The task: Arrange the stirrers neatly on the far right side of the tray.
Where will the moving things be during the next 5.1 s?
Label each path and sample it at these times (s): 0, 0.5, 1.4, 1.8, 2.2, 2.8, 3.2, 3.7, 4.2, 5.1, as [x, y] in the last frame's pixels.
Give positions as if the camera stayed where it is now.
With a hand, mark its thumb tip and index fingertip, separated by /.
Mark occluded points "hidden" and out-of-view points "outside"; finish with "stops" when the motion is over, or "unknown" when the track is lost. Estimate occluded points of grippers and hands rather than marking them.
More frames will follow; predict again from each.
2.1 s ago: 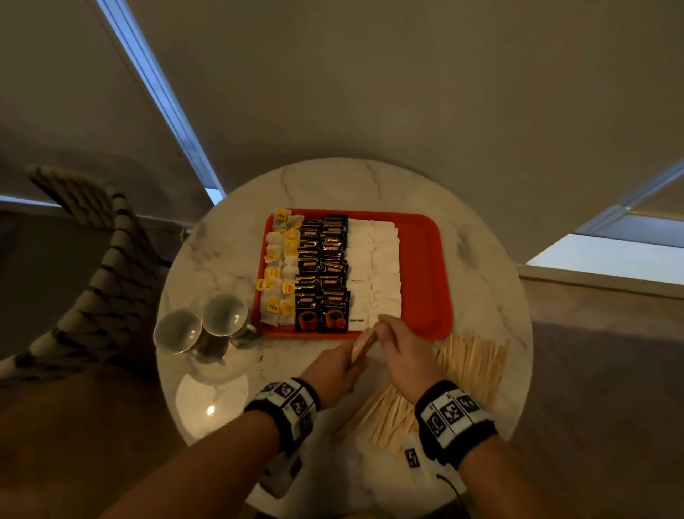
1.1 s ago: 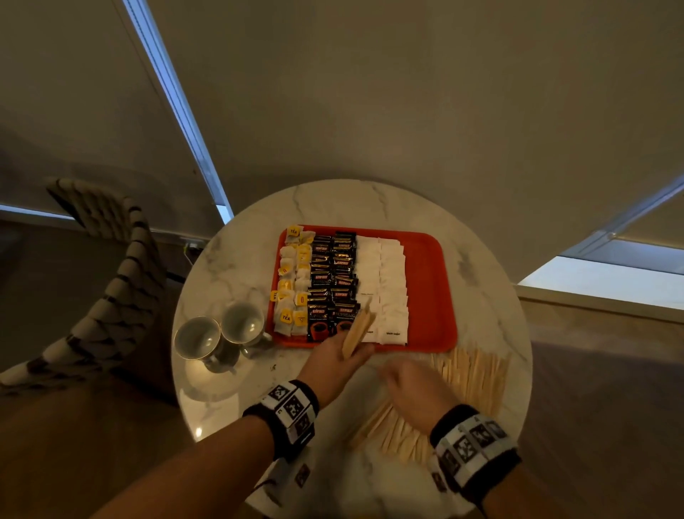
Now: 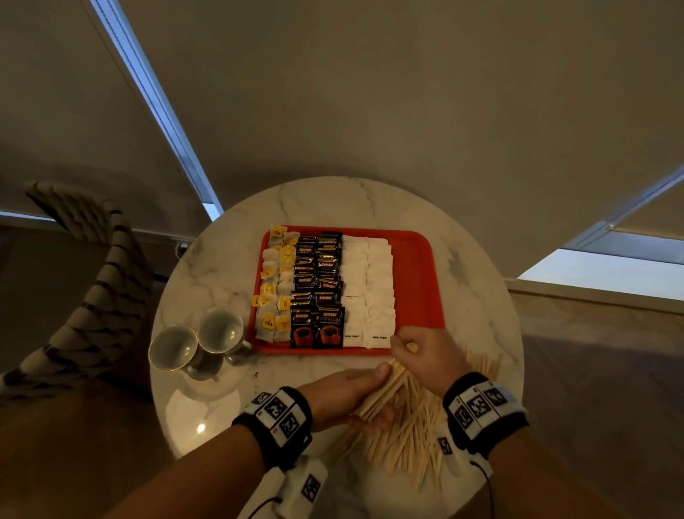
bundle of wooden stirrers: [386, 390] [413, 305] [420, 289] stops
bundle of wooden stirrers: [406, 433] [406, 433] [406, 433] [404, 427] [384, 389] [370, 391] [359, 389] [366, 385] [382, 367] [352, 319]
left hand: [389, 364]/[402, 395] [419, 321]/[411, 316] [424, 301]/[419, 296] [425, 415]/[382, 390] [390, 415]/[372, 390] [362, 419]/[358, 397] [359, 414]/[356, 393] [364, 406]/[357, 388] [391, 381]/[388, 361] [383, 297]/[378, 306]
right hand: [390, 338]/[406, 360] [416, 301]/[417, 311] [435, 296]/[436, 295] [432, 411]/[453, 421] [394, 412]/[404, 426] [405, 403]/[402, 389] [398, 386]/[374, 353] [397, 372]/[384, 340] [408, 332]/[398, 329] [370, 379]/[368, 377]

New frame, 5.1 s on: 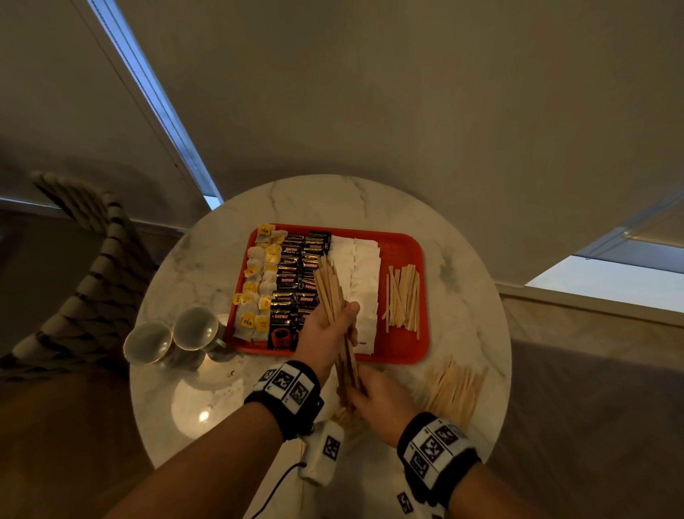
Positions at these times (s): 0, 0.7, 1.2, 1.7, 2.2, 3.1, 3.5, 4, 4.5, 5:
bundle of wooden stirrers: [338, 321] [327, 304] [333, 317] [315, 356] [336, 372] [349, 366] [360, 400] [405, 304] [404, 295] [405, 294]
left hand: [355, 303]/[352, 312] [344, 288]/[340, 295] [355, 322]/[353, 324] [326, 382]/[325, 374] [340, 404]/[348, 371] [330, 340]/[345, 351] [378, 371]/[384, 400] [406, 317]/[398, 313] [403, 300]/[396, 297] [395, 302]/[392, 291]
right hand: [339, 387]/[339, 384] [346, 425]/[344, 425] [324, 388]/[325, 380] [364, 319]/[363, 315] [334, 345]/[340, 356] [377, 333]/[373, 345] [372, 345]/[374, 356] [403, 302]/[402, 311] [406, 287]/[410, 290] [412, 295]/[418, 290]

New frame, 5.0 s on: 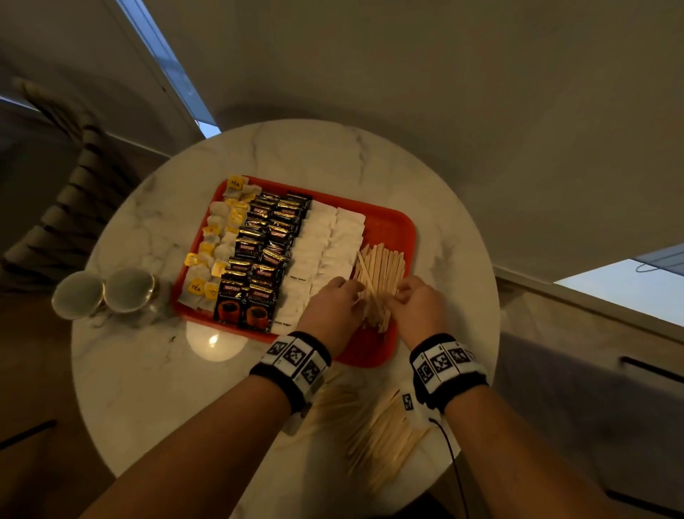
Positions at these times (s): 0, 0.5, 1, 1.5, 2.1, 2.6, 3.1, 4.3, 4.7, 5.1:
small bundle of wooden stirrers: [333, 409] [301, 398] [293, 378] [302, 389] [309, 386] [309, 386] [308, 377] [315, 373] [329, 367] [284, 302]
left hand: [359, 298]/[361, 282] [244, 442]/[237, 394] [236, 394]/[247, 374] [278, 408]/[277, 372] [272, 399]/[281, 376] [273, 398]/[283, 373] [272, 399]/[278, 376] [272, 380]/[273, 367] [295, 382]/[300, 363] [270, 292]/[264, 309]
right hand: [383, 291]/[395, 285] [330, 418]/[307, 362] [314, 410]/[296, 396] [294, 396]/[288, 369] [296, 393]/[294, 373] [293, 392]/[297, 378] [290, 399]/[293, 377] [292, 392]/[305, 370] [298, 387]/[295, 354] [264, 406]/[274, 412]

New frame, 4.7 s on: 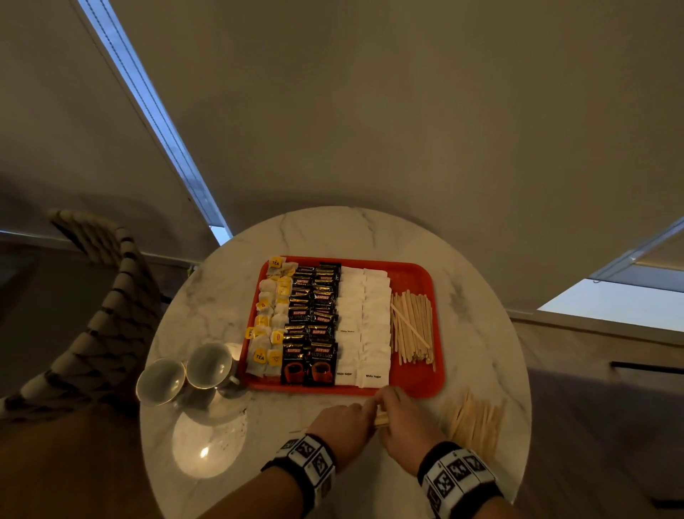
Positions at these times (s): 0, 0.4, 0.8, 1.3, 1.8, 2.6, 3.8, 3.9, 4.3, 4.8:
small bundle of wooden stirrers: [381, 417] [335, 359] [359, 351] [378, 410] [407, 366] [419, 324] hidden hidden hidden hidden
bundle of wooden stirrers: [474, 427] [474, 427] [474, 427] [474, 427] [474, 427] [474, 427] [452, 437] [439, 441] [402, 441] [371, 456]
left hand: [375, 420]/[371, 404] [352, 335]/[346, 352] [375, 347]/[373, 365] [397, 414]/[393, 422] [403, 332]/[418, 344] [408, 321]/[397, 308] [429, 442]/[419, 420] [416, 447]/[402, 426] [390, 462]/[380, 436] [357, 455]/[349, 435]
right hand: [379, 424]/[370, 394] [360, 445]/[365, 453] [346, 433]/[347, 427] [370, 374]/[367, 379] [408, 364]/[404, 348] [424, 323]/[428, 315] [442, 438]/[449, 427] [422, 444]/[432, 431] [390, 446]/[400, 434] [398, 429]/[402, 413]

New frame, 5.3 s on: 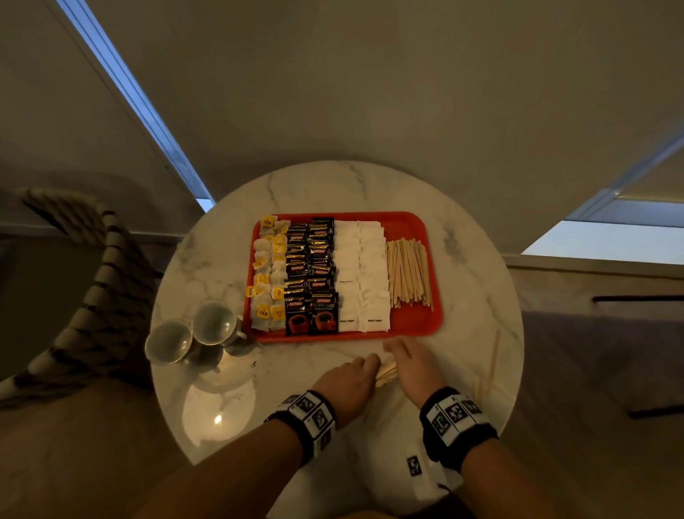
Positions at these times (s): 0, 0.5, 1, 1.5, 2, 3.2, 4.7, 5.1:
bundle of wooden stirrers: [383, 373] [350, 346] [321, 288] [339, 300] [357, 298] [371, 372] [416, 301] [418, 270]
left hand: [374, 379]/[377, 359] [380, 325]/[371, 335] [341, 250]/[334, 272] [369, 279]/[360, 293] [382, 285]/[372, 298] [392, 385]/[385, 362] [412, 301]/[417, 321] [412, 265]/[418, 277]
right hand: [393, 338]/[382, 345] [363, 352]/[367, 337] [338, 402]/[337, 394] [350, 375]/[360, 373] [349, 382]/[350, 374] [367, 335]/[379, 363] [417, 287]/[432, 269] [421, 269]/[413, 273]

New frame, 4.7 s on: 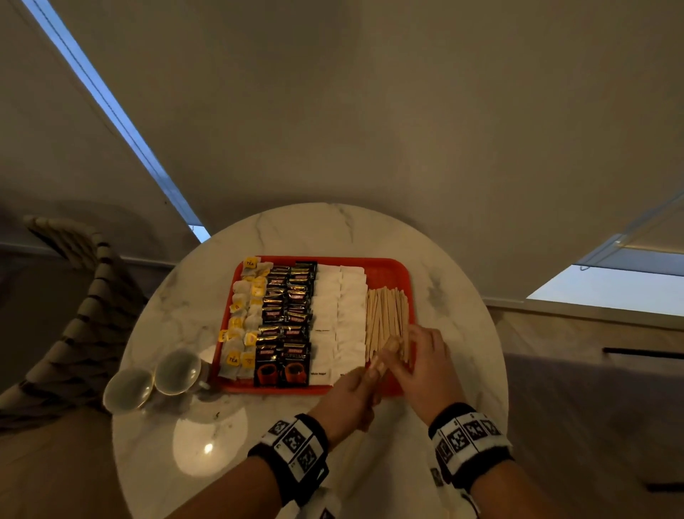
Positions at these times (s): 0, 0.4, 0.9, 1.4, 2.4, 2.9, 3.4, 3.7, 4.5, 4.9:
bundle of wooden stirrers: [379, 366] [390, 329] [387, 313] [392, 320] [387, 325] stops
few wooden stirrers: hidden hidden hidden hidden [360, 445] [347, 449] [344, 436] [344, 441] [329, 417] [322, 413]
single wooden stirrer: [473, 428] [473, 428] [473, 428] [473, 428] [473, 428] [473, 428] hidden hidden [360, 444] [341, 410]
left hand: [377, 364]/[384, 384] [386, 321]/[393, 333] [386, 316]/[385, 322] [382, 319]/[376, 310] [344, 461]/[346, 435] [328, 458]/[340, 432] [325, 446]/[330, 425] [320, 444]/[327, 416] [322, 431]/[328, 421] [326, 410]/[335, 412]
right hand: [383, 349]/[403, 328] [395, 325]/[389, 328] [395, 314]/[395, 315] [400, 316]/[403, 312] [440, 457]/[454, 457] [362, 446]/[363, 449] [461, 427]/[473, 416] [422, 451]/[423, 429] [360, 447]/[361, 445] [339, 417]/[341, 414]

